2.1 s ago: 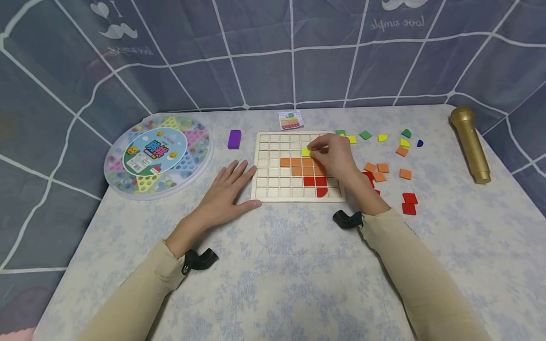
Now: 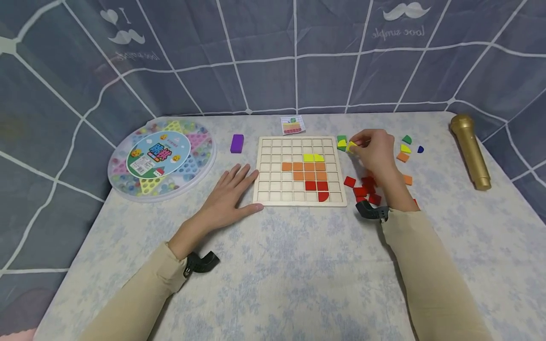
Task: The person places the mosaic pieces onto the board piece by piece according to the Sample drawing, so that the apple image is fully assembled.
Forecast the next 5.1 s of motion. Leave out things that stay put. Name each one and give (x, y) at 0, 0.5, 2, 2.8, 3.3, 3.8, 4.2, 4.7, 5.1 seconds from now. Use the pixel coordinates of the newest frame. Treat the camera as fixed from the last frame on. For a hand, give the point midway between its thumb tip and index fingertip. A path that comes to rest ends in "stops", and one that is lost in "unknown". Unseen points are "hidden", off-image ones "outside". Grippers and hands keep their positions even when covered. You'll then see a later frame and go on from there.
yellow mosaic piece: (351, 145) (300, 156) (276, 159) stops
yellow mosaic piece: (342, 144) (342, 144) hidden (342, 144) (329, 139) (297, 159) stops
right hand: (349, 144) (298, 150) (321, 134) (338, 143) (328, 135) (295, 154) (294, 154) (326, 131) (371, 136)

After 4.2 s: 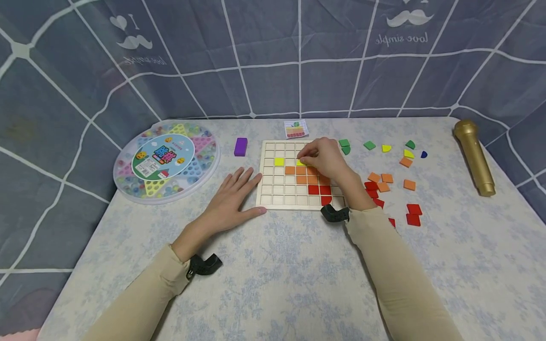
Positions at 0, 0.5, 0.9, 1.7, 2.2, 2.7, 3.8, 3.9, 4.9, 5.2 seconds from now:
yellow mosaic piece: (386, 148) (386, 148) (384, 148) (380, 148) (357, 140) (297, 158) (289, 164) stops
right hand: (297, 158) (329, 135) (374, 140) (377, 151) (354, 139) (295, 154) (290, 157) (295, 155) (405, 151) (408, 157)

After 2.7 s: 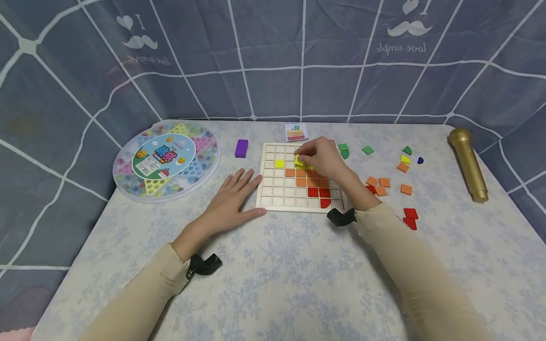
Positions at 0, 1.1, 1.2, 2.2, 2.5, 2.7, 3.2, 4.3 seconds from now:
yellow mosaic piece: (405, 159) (405, 159) (405, 159) (405, 162) (404, 160) (404, 158) (398, 158) (285, 159)
right hand: (295, 156) (290, 159) (295, 156) (403, 154) (405, 161) (405, 160) (400, 155) (284, 154)

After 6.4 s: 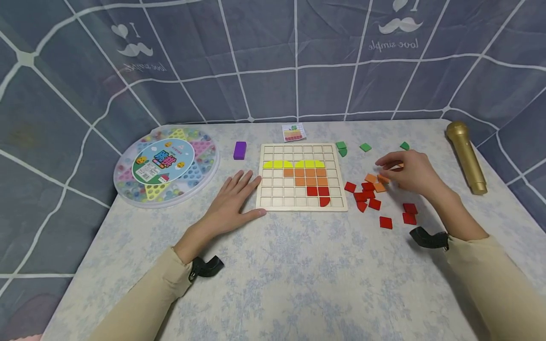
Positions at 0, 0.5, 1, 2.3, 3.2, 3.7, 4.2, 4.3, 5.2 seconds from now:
orange square mosaic piece: (383, 179) (382, 178) (373, 174) (289, 182) stops
orange square mosaic piece: (400, 164) (400, 164) (400, 164) (400, 164) (400, 164) (400, 164) (400, 165) (399, 164) (320, 170)
right hand: (375, 170) (381, 178) (372, 175) (287, 183) (363, 170) (395, 162) (399, 164) (398, 164) (318, 170)

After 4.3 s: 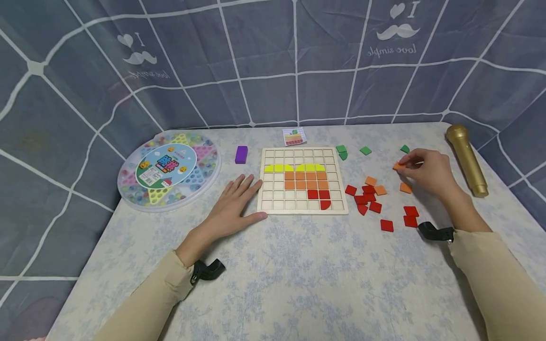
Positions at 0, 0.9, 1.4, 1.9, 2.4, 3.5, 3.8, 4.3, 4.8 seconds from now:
orange square mosaic piece: (398, 167) (321, 173) (283, 177) stops
right hand: (398, 167) (318, 173) (279, 179) (275, 178) (304, 171) (395, 170) (400, 182) (403, 188) (403, 188)

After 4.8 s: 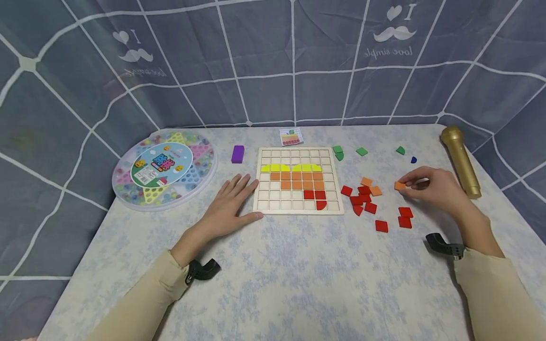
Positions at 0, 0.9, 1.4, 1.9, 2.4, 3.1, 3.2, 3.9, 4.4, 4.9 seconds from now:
orange square mosaic piece: (400, 186) (398, 181) (346, 181) (286, 182) (275, 185) stops
right hand: (398, 188) (396, 183) (344, 183) (284, 184) (271, 185) (289, 181) (299, 177) (358, 176) (365, 181) (367, 179)

